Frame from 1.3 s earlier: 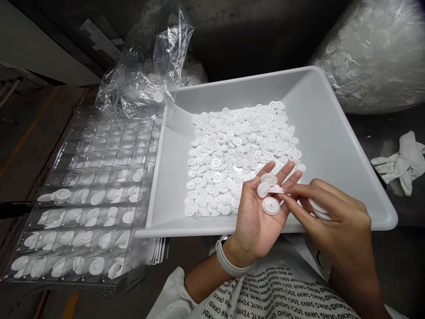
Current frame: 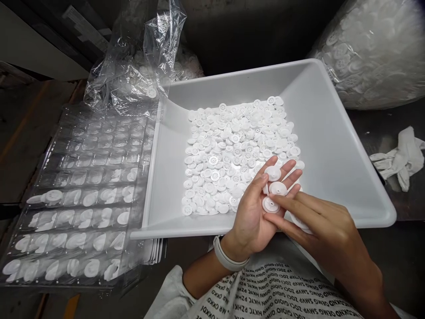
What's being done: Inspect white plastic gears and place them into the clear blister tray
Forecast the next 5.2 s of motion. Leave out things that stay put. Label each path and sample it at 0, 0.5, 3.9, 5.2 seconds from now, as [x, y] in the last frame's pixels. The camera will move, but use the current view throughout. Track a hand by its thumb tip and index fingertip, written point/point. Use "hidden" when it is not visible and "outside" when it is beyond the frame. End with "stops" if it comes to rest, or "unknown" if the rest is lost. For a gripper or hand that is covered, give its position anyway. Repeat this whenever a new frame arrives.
left hand: [268, 173]/[277, 158] [261, 170]/[268, 155] [225, 184]/[234, 171] [267, 181]/[264, 157]
right hand: [274, 216]/[270, 201] [274, 216]/[272, 201] [242, 206]/[240, 200] [288, 204]/[287, 196]

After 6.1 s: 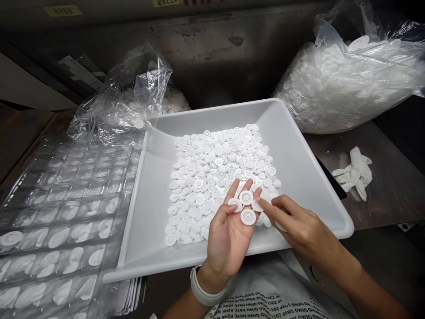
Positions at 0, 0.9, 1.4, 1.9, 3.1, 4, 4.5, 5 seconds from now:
handful of white plastic gears: [245, 206] [249, 210] [249, 211] [250, 210] [251, 210] [249, 203] [242, 208] [239, 222]
small stack of white plastic gears: [281, 225] [292, 222] [291, 218] [290, 216] [289, 215] [249, 238] [251, 244] hidden
left hand: [239, 204]/[238, 180] [253, 209]/[243, 180] [253, 210]/[243, 181] [247, 209]/[242, 181] [242, 207]/[240, 182] [233, 197]/[246, 181] [231, 197]/[242, 181] [227, 198]/[243, 180]
right hand: [276, 219]/[255, 202] [265, 223]/[262, 209] [262, 223]/[261, 206] [262, 221]/[260, 204] [264, 219]/[261, 205] [248, 238]/[228, 217] [239, 244]/[235, 221] [242, 236]/[232, 224]

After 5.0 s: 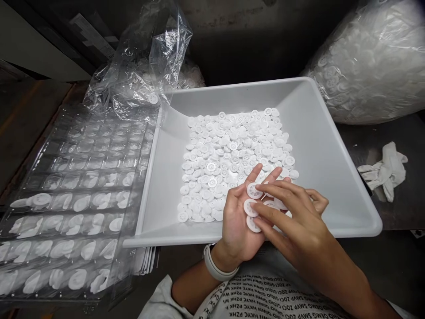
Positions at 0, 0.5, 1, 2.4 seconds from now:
left hand: [245, 181]/[263, 164] [250, 183]/[267, 165] [254, 193]/[266, 166] [249, 191]/[269, 167]
right hand: [260, 219]/[250, 207] [265, 218]/[253, 214] [270, 223]/[259, 220] [268, 230]/[260, 229]

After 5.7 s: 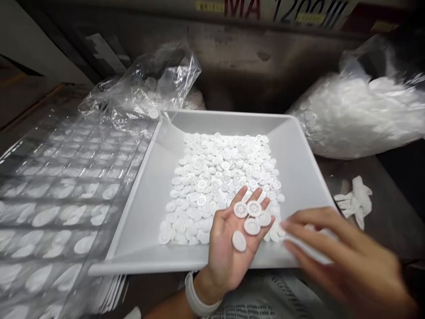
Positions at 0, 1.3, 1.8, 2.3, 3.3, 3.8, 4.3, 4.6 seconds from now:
handful of white plastic gears: [251, 221] [254, 225] [253, 226] [253, 226] [254, 228] stops
left hand: [233, 204]/[245, 189] [246, 220]/[253, 191] [246, 223]/[253, 192] [250, 230]/[251, 192] [250, 234]/[253, 193] stops

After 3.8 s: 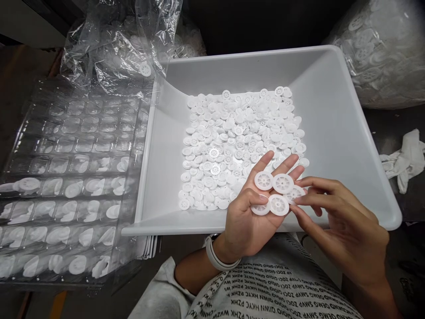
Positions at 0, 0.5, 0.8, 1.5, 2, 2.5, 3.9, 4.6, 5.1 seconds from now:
handful of white plastic gears: [278, 192] [278, 192] [280, 194] [280, 193] [279, 192] [282, 191] [276, 186] [272, 184] [269, 182]
left hand: [273, 199]/[274, 151] [274, 200]/[274, 152] [276, 201]/[277, 154] [276, 200]/[282, 158] [268, 185]/[287, 160] [269, 181]/[287, 159] [261, 176]/[278, 156] [257, 172]/[269, 151] [256, 173]/[269, 154]
right hand: [295, 213]/[297, 205] [295, 212]/[299, 199] [295, 208]/[303, 185] [294, 187]/[312, 160] [296, 205]/[296, 177] [300, 196]/[301, 173] [305, 219]/[290, 209] [273, 231]/[265, 215] [297, 217]/[305, 187]

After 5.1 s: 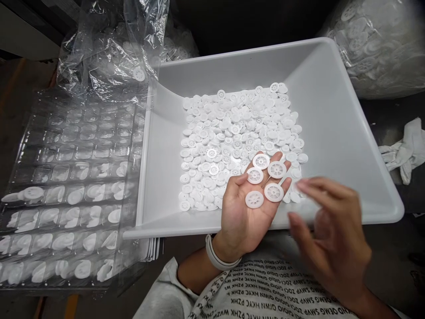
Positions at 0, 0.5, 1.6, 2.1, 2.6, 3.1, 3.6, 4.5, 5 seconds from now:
handful of white plastic gears: [266, 180] [294, 182] [258, 211] [110, 168] [221, 191] [243, 191] [257, 202] [264, 195] [273, 192]
small stack of white plastic gears: hidden hidden [302, 209] [266, 211] [234, 212] hidden hidden hidden hidden
left hand: [252, 172]/[264, 151] [259, 179]/[231, 135] [254, 177]/[253, 189] [77, 147]/[89, 147] [206, 176]/[215, 166] [239, 176]/[245, 154] [253, 179]/[265, 154] [249, 173]/[266, 152] [255, 173]/[276, 148]
right hand: [293, 214]/[299, 183] [318, 156]/[282, 129] [278, 199]/[281, 216] unknown

